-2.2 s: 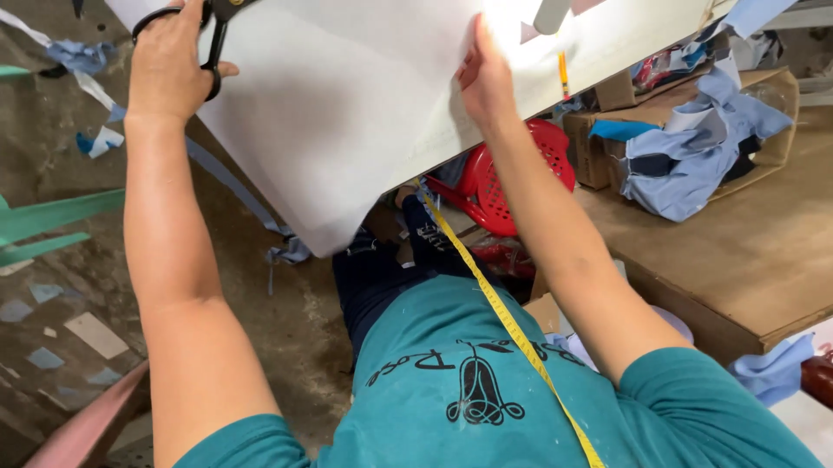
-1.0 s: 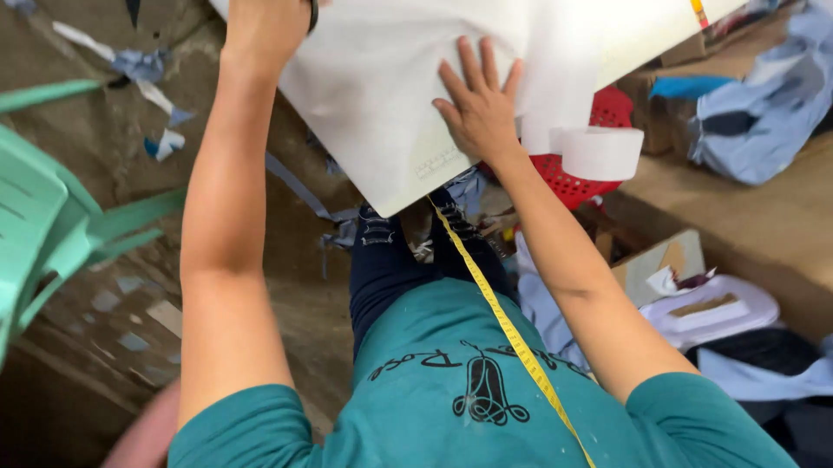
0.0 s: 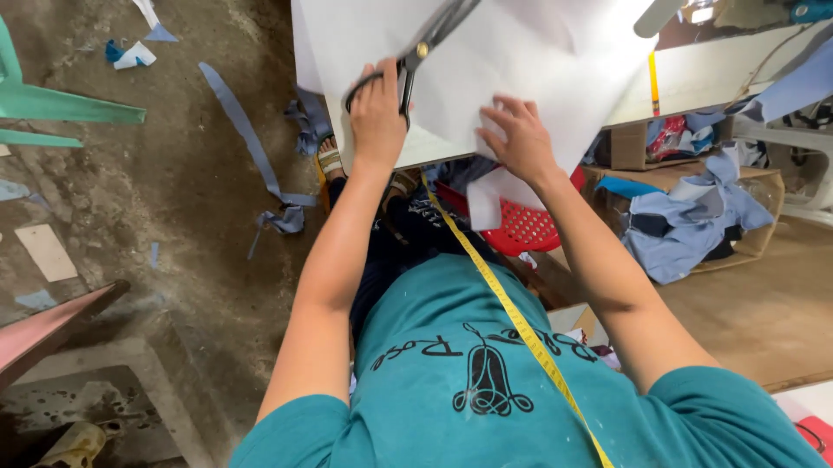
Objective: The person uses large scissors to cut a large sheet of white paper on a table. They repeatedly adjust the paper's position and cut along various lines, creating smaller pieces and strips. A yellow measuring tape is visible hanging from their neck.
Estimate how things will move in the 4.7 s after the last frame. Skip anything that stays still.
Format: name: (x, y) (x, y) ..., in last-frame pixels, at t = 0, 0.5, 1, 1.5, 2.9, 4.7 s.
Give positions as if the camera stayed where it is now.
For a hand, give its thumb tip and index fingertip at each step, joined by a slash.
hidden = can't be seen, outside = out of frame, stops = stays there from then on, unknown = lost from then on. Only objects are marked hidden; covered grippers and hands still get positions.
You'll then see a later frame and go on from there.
large black scissors: (416, 55) (388, 88) (324, 95) (219, 60) (194, 120) (277, 122)
large white paper sheet: (475, 72) (472, 78) (463, 91) outside (442, 103) (425, 60)
left hand: (409, 105)/(391, 63) (382, 143)/(360, 99) (356, 152)/(312, 114) (302, 126)/(248, 88) (206, 131)/(214, 119) (308, 155)/(291, 127)
right hand: (485, 129)/(487, 101) (592, 117)/(649, 111) (582, 157)/(604, 107) (480, 148)/(450, 144) (451, 191)/(459, 195) outside

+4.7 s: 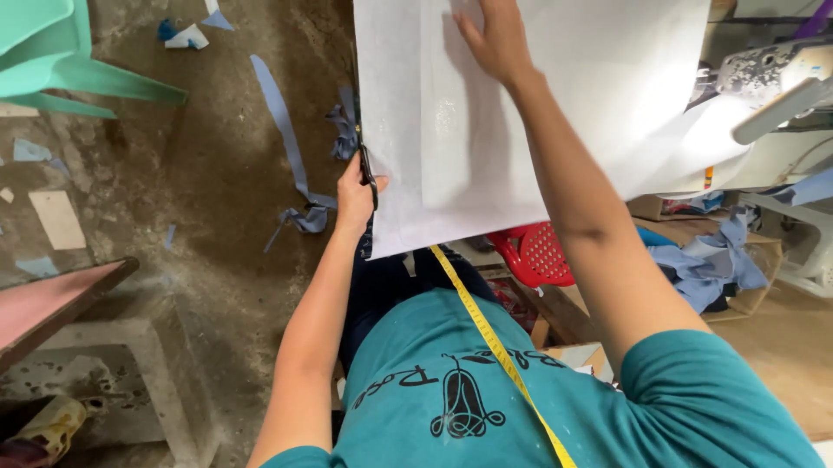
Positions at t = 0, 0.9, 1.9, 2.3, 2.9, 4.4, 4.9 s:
large black scissors: (361, 140) (371, 59) (420, 235) (418, 238) (414, 215) (426, 213) (426, 217)
large white paper sheet: (521, 110) (550, 128) (555, 121) (552, 126) (546, 130) stops
left hand: (385, 176)/(370, 145) (383, 58)/(370, 35) (433, 284)/(425, 255) (428, 293)/(412, 246) (433, 264)/(419, 229) (448, 258)/(429, 225) (448, 264)/(430, 229)
right hand: (459, 13)/outside (488, 166)/(452, 190) (467, 148)/(453, 142) (449, 158)/(444, 155) (450, 158)/(454, 150) (447, 165)/(443, 164) (440, 171)/(438, 169)

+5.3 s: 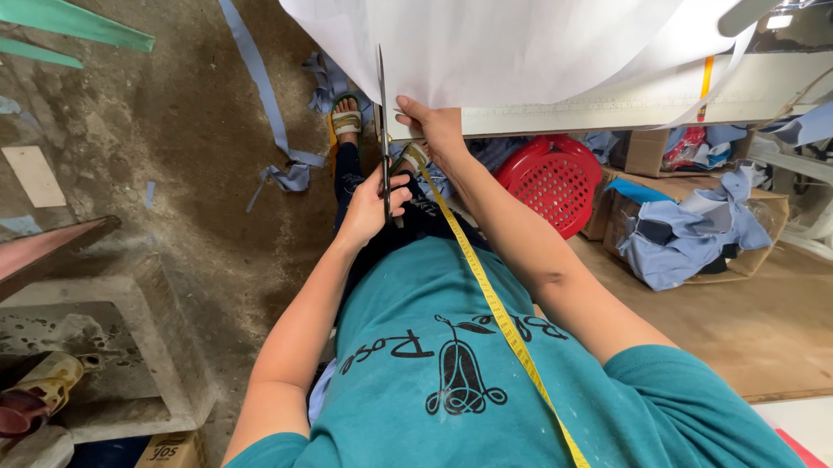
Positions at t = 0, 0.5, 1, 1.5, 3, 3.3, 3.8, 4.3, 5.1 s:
large black scissors: (384, 138) (382, 123) (384, 112) (384, 120) (384, 158) (386, 158) (391, 144) (387, 121) (384, 81)
large white paper sheet: (521, 49) (515, 54) (526, 57) (526, 52) outside (537, 13) (539, 25) (549, 28) (557, 20)
left hand: (408, 189)/(392, 156) (404, 175)/(384, 143) (406, 160)/(390, 132) (407, 161)/(392, 134) (394, 205)/(384, 166) (401, 202)/(391, 167) (411, 187)/(398, 160) (408, 174)/(396, 149) (406, 133)/(404, 123)
right hand: (397, 97)/(402, 105) (399, 121)/(412, 118) (406, 126)/(420, 118) (405, 139)/(406, 147) outside (410, 85)/outside (417, 87)/outside stops

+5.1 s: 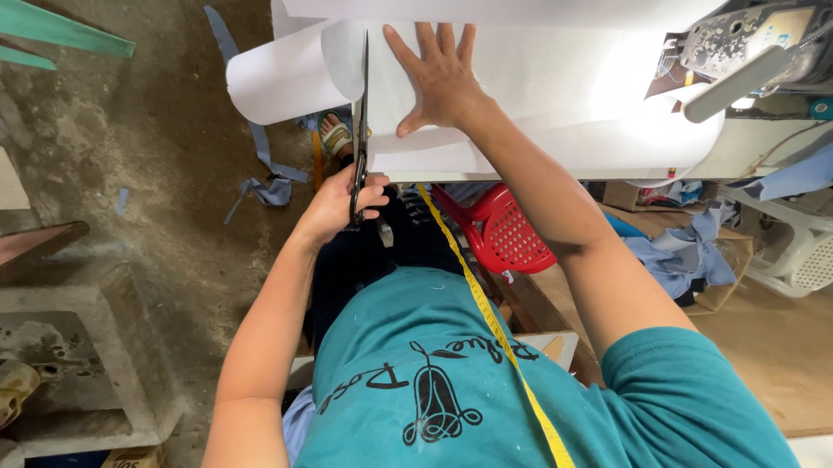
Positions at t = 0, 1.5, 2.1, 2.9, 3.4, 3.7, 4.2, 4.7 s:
large black scissors: (362, 133) (357, 134) (360, 136) (361, 140) (358, 132) (360, 124) (363, 101) (359, 64)
large white paper sheet: (534, 85) (523, 90) (523, 96) (515, 104) (511, 89) (514, 89) (516, 85) (526, 71)
left hand: (381, 186)/(381, 171) (377, 186)/(369, 159) (378, 187)/(369, 161) (377, 194)/(369, 165) (372, 186)/(369, 164) (374, 184)/(370, 159) (378, 160)/(372, 134) (372, 120)/(365, 101)
right hand: (398, 136)/(387, 28) (392, 171)/(381, 68) (391, 157)/(383, 86) (392, 28)/outside (393, 80)/outside stops

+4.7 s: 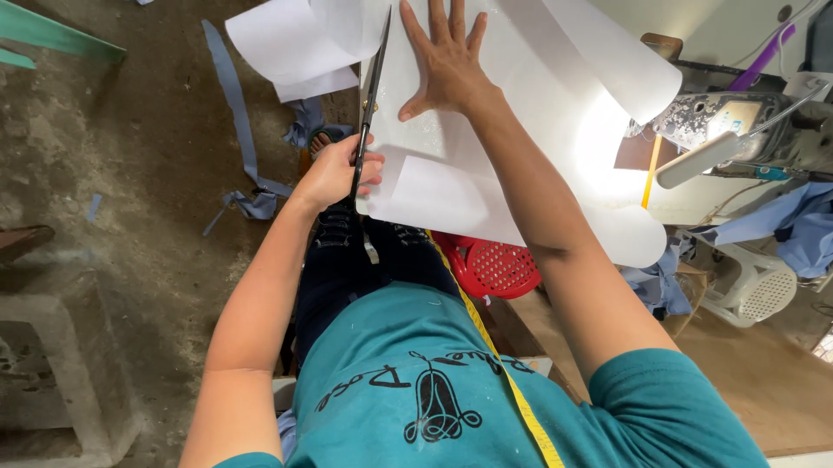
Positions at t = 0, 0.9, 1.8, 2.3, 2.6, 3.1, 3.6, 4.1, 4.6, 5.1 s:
large black scissors: (370, 107) (372, 58) (372, 35) (377, 28) (376, 17) outside (372, 25) (383, 4) (393, 27) (417, 84)
large white paper sheet: (521, 124) (515, 118) (514, 123) (516, 121) (516, 118) (512, 123) (517, 117) (530, 107) stops
white paper strip: hidden hidden hidden hidden hidden hidden outside outside outside (563, 195)
left hand: (379, 160)/(371, 139) (378, 119)/(373, 99) (373, 97)/(372, 100) (381, 93)/(381, 95) (377, 83)/(380, 84) (380, 56)/(385, 48) (380, 61)/(375, 62) (387, 68)/(380, 62) (393, 92)/(380, 67) (383, 128)/(396, 81)
right hand: (401, 122)/(404, 4) (397, 117)/(403, 1) (397, 122)/(402, 4) (394, 127)/(396, 12) (385, 121)/(395, 19) (397, 128)/(397, 30) outside outside outside (597, 301)/(599, 297)

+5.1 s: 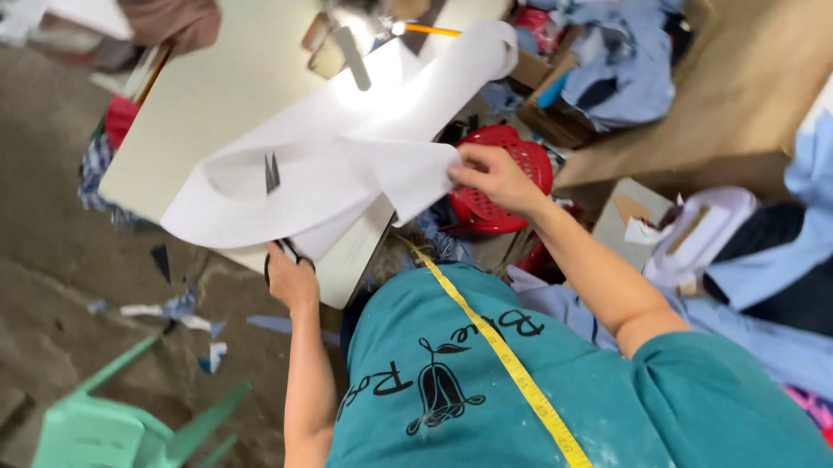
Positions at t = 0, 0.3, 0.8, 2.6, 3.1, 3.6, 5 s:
large black scissors: (279, 227) (274, 209) (236, 236) (155, 285) (182, 242) (265, 197) (376, 308)
large white paper sheet: (358, 137) (363, 146) (305, 170) (54, 297) (206, 301) stops
white paper strip: (332, 182) (435, 188) (555, 222) hidden hidden hidden (361, 145)
left hand: (298, 262)/(271, 241) (291, 232)/(259, 213) (245, 235)/(225, 230) (156, 283)/(138, 282) (230, 257)/(187, 254) (310, 210)/(262, 216) (412, 328)/(383, 326)
right hand: (446, 172)/(445, 168) (542, 216)/(543, 214) (614, 286)/(624, 254) unknown

